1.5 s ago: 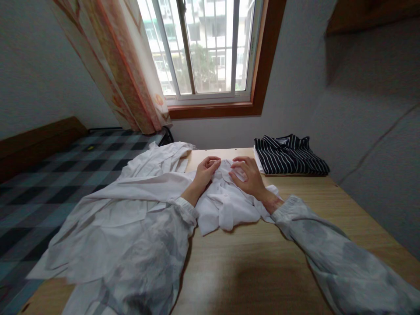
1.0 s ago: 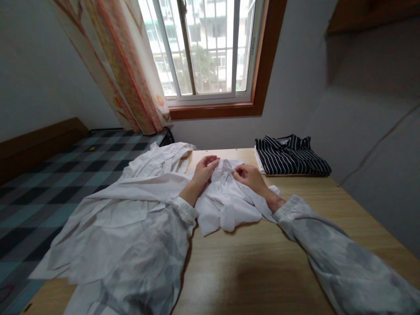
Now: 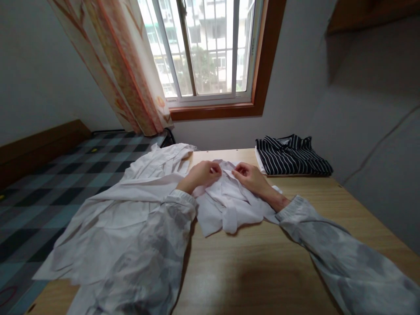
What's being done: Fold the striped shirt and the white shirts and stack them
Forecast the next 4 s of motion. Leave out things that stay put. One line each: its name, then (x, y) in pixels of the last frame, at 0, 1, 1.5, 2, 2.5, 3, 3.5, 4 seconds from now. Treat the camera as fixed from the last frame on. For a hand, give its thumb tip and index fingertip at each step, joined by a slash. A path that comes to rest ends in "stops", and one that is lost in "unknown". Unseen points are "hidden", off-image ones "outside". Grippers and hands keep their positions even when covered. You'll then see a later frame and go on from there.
left hand: (219, 175)/(220, 176) (229, 170)/(223, 173) (233, 173)/(228, 178) (232, 172)/(229, 177) (230, 170)/(227, 175) (232, 172)/(230, 176) (233, 173)/(231, 176) (233, 173)/(228, 179)
right hand: (232, 172)/(235, 175) (229, 183)/(233, 185) (231, 173)/(233, 174) (229, 175)/(232, 175) (232, 174)/(232, 176) (231, 175)/(234, 177) (231, 175)/(232, 177) (231, 178)/(233, 180)

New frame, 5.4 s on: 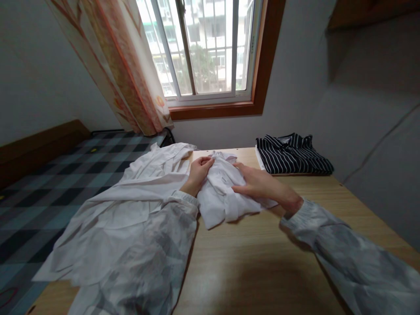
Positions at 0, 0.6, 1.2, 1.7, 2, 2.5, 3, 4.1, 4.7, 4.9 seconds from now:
left hand: (218, 159)/(213, 160) (221, 180)/(208, 181) (220, 170)/(217, 173) (221, 159)/(220, 165) (218, 162)/(217, 168) (223, 163)/(220, 169) (223, 165)/(221, 170) (228, 165)/(225, 171) (233, 169)/(229, 175) (233, 170)/(228, 175)

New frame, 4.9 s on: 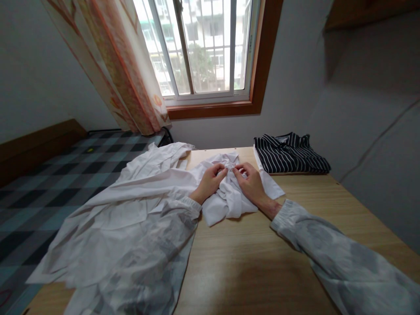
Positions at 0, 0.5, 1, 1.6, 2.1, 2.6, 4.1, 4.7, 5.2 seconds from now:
left hand: (231, 170)/(226, 175) (232, 172)/(227, 177) (231, 170)/(226, 177) (230, 169)/(225, 175) (231, 169)/(225, 173) (232, 170)/(227, 173) (231, 170)/(228, 176) (230, 170)/(226, 172) (228, 170)/(224, 167)

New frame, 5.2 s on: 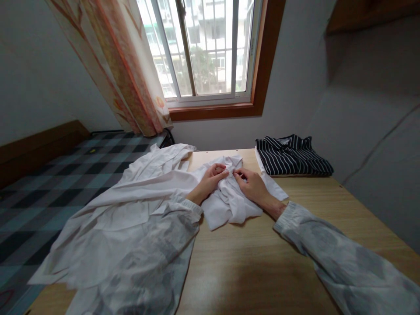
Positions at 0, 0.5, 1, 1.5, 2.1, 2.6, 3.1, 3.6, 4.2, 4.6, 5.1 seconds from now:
white button-up shirt: (223, 192) (222, 188) (223, 171) (219, 168) (220, 165) stops
left hand: (230, 172)/(225, 168) (221, 165)/(215, 163) (217, 203)/(218, 189) (215, 175)/(215, 171) (229, 178)/(228, 174) (233, 171)/(227, 180) (236, 176)/(228, 184) (233, 171)/(230, 181) (236, 175)/(227, 181) (236, 175)/(230, 180) (236, 175)/(232, 179)
right hand: (234, 175)/(232, 177) (237, 193)/(235, 172) (242, 175)/(244, 165) (238, 175)/(242, 173) (239, 170)/(237, 170) (236, 172)/(237, 172) (235, 175)/(233, 174) stops

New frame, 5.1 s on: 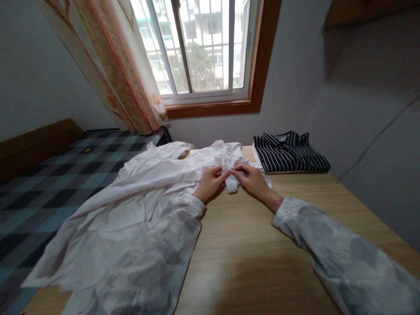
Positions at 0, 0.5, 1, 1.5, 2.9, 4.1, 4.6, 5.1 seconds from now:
left hand: (234, 172)/(230, 176) (234, 173)/(232, 172) (233, 172)/(231, 177) (232, 171)/(224, 179) (232, 171)/(228, 174) (223, 168)/(223, 168) (222, 162)/(217, 175) (227, 166)/(223, 177)
right hand: (231, 172)/(232, 173) (233, 173)/(233, 174) (233, 175)/(234, 176) (232, 177)/(232, 179) (231, 173)/(232, 175) (237, 168)/(238, 165) (245, 159)/(249, 165) (230, 172)/(229, 173)

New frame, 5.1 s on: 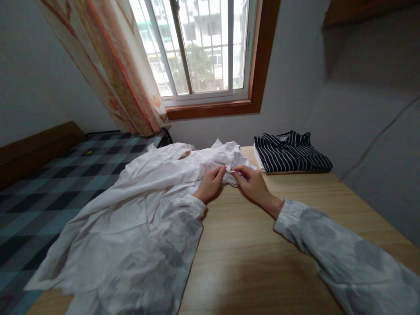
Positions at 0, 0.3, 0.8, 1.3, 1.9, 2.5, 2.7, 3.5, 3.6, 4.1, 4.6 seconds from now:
left hand: (228, 167)/(224, 178) (229, 168)/(225, 178) (234, 176)/(226, 184) (235, 176)/(228, 179) (232, 171)/(225, 182) (235, 175)/(232, 179) (234, 173)/(232, 178) (234, 174)/(232, 178) (233, 173)/(231, 177) (233, 173)/(231, 176) (233, 172)/(231, 172)
right hand: (231, 173)/(230, 173) (248, 162)/(252, 164) (235, 178)/(239, 181) (234, 173)/(236, 176) (231, 178)/(232, 179) (236, 178)/(233, 177) (235, 176)/(231, 176) (232, 175)/(231, 174) (232, 175)/(231, 174) (232, 174)/(233, 177) (233, 175)/(234, 179)

